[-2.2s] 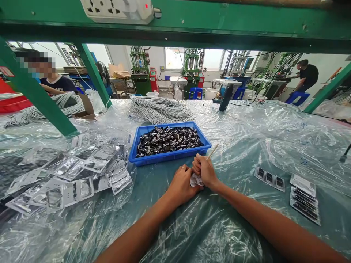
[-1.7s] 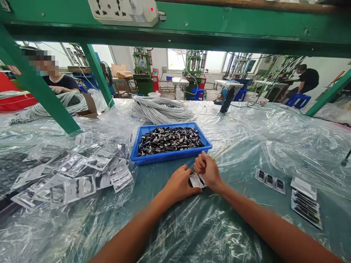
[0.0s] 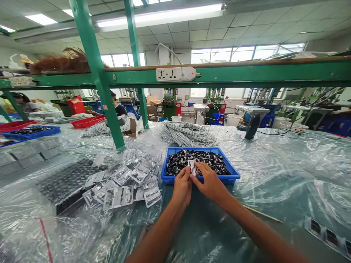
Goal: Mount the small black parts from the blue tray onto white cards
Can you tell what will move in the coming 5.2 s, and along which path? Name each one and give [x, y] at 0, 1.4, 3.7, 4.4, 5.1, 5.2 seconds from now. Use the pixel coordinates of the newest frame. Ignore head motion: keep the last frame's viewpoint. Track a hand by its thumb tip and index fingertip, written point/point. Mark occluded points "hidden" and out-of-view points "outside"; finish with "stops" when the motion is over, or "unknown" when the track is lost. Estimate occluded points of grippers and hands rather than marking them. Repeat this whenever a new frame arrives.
thin wooden stick: [259, 213] [259, 213] [299, 214] [234, 188] [255, 180] [264, 177]
white blister card: [192, 167] [181, 165] hidden hidden hidden hidden
white blister card: [331, 237] hidden hidden [227, 210] [224, 211] [222, 212]
left hand: [193, 167]/[193, 166] [183, 163]/[180, 161] [166, 157]/[160, 141] [221, 201]/[219, 183] [219, 197]/[225, 201] [213, 197]/[215, 195]
right hand: [193, 174]/[191, 164] [183, 171]/[180, 161] [312, 227]/[302, 217] [229, 193]/[226, 193] [250, 184]/[252, 186] [254, 178]/[260, 190]

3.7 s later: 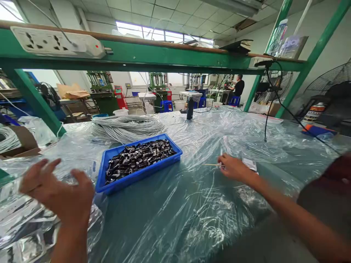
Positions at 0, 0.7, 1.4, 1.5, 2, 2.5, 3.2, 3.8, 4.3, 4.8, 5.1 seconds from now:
thin wooden stick: [214, 165] [173, 168] [185, 155] [188, 151] [190, 158] [186, 159] [190, 161] [178, 164] [181, 164] [182, 165] [182, 162]
white blister card: hidden [171, 190] [169, 191] [168, 192] [181, 192] [181, 193] [179, 193] [178, 195] [177, 194] [179, 192] [176, 191]
left hand: [88, 171]/[66, 155] [168, 184]/[165, 169] [164, 182]/[172, 182] [161, 184]/[164, 181] [187, 203]/[179, 187] [187, 202]/[178, 190] [182, 203]/[175, 194] [183, 203]/[178, 192] [184, 199]/[176, 193] [186, 205]/[175, 192] [181, 203]/[174, 192]
right hand: [222, 169]/[218, 165] [174, 173]/[173, 174] [186, 159]/[189, 160] [187, 154]/[193, 160] [182, 156]/[190, 170] [178, 162]/[186, 176] [179, 162]/[188, 178] [169, 166]/[179, 180] [170, 168]/[180, 182] [175, 166]/[187, 177] [173, 164]/[181, 178]

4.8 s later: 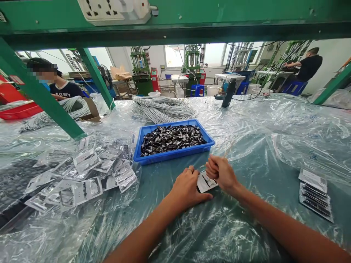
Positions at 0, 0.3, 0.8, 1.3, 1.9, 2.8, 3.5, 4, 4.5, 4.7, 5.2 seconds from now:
thin wooden stick: [225, 157] [225, 155] [220, 155] [228, 173] stops
white blister card: [206, 182] [203, 180] [200, 181] [195, 162] [158, 145] [156, 144] [151, 144] [157, 148] [150, 145] [148, 147] [117, 141]
left hand: [210, 196]/[200, 179] [205, 192]/[198, 179] [205, 190]/[197, 178] [191, 166]/[189, 155] [157, 147]/[158, 143] [155, 143]/[153, 141] [152, 143]/[149, 144] [158, 148]/[155, 146] [152, 142]/[154, 140] [158, 144]/[156, 140] [121, 139]/[113, 133]
right hand: [207, 155]/[219, 170] [206, 152]/[211, 169] [202, 157]/[213, 172] [216, 159]/[217, 155] [158, 147]/[159, 144] [162, 149]/[154, 138] [162, 151]/[156, 150] [166, 151]/[167, 155] [161, 145]/[154, 136] [159, 149]/[152, 139] [171, 135]/[165, 127]

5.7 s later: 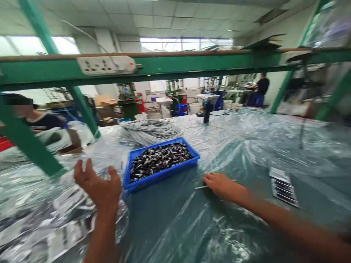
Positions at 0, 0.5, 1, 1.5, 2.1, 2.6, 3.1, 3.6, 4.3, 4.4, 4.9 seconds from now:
thin wooden stick: [213, 185] [207, 181] [200, 176] [198, 163] [200, 164] [208, 161] [199, 161] [199, 169] [203, 160] [201, 165] [199, 178]
white blister card: [280, 175] [281, 172] [191, 186] [194, 193] [193, 192] [196, 191] [196, 193] [194, 193] [197, 193] [195, 195] [176, 181]
left hand: [114, 168]/[91, 157] [146, 164]/[136, 151] [191, 187]/[185, 177] [199, 202]/[191, 193] [200, 199]/[193, 195] [203, 198]/[194, 189] [201, 197]/[194, 191] [202, 197]/[194, 191] [204, 200]/[198, 192] [203, 201]/[197, 193] [177, 174]/[178, 173]
right hand: [215, 187]/[207, 190] [272, 172]/[280, 171] [195, 172]/[196, 173] [187, 163]/[194, 177] [188, 171]/[196, 183] [194, 163]/[202, 174] [189, 165]/[196, 175] [189, 179]/[200, 185] [192, 168]/[200, 178] [190, 175]/[200, 182] [203, 174]/[205, 176]

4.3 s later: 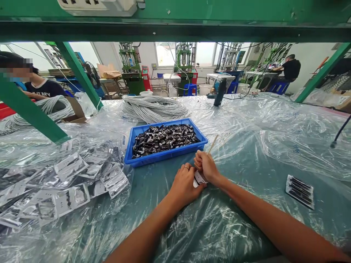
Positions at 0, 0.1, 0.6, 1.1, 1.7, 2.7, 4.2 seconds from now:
thin wooden stick: [212, 145] [209, 150] [203, 162] [211, 157] stops
white blister card: [199, 178] [197, 180] [181, 163] [153, 148] [149, 148] [149, 137] [43, 159]
left hand: [205, 184]/[199, 176] [204, 185]/[198, 176] [179, 156]/[181, 155] [151, 146]/[150, 143] [145, 145]/[144, 139] [147, 143]/[147, 137] [53, 162]/[30, 161]
right hand: [196, 152]/[204, 163] [193, 159]/[204, 168] [208, 160]/[209, 162] [153, 148]/[151, 146] [156, 145]/[150, 142] [153, 149]/[144, 145] [168, 128]/[162, 120]

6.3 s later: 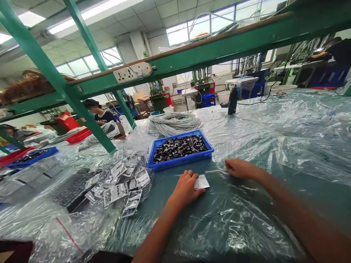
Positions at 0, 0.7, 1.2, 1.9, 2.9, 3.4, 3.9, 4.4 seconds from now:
thin wooden stick: [221, 170] [230, 154] [232, 155] [223, 153] [216, 165] [227, 166] [235, 169] [235, 169]
white blister card: [201, 183] [218, 182] [215, 184] [217, 185] [221, 176] [199, 165] [167, 145] [170, 136]
left hand: [206, 190]/[201, 176] [225, 189]/[216, 179] [220, 192]/[214, 180] [223, 194]/[214, 181] [217, 188]/[212, 181] [199, 167]/[195, 161] [166, 143]/[167, 144] [170, 132]/[171, 137]
right hand: [229, 167]/[229, 169] [214, 157]/[223, 168] [214, 156]/[222, 168] [210, 162]/[221, 172] [202, 169]/[212, 181] [228, 160]/[228, 162] [166, 147]/[165, 144] [175, 138]/[168, 134]

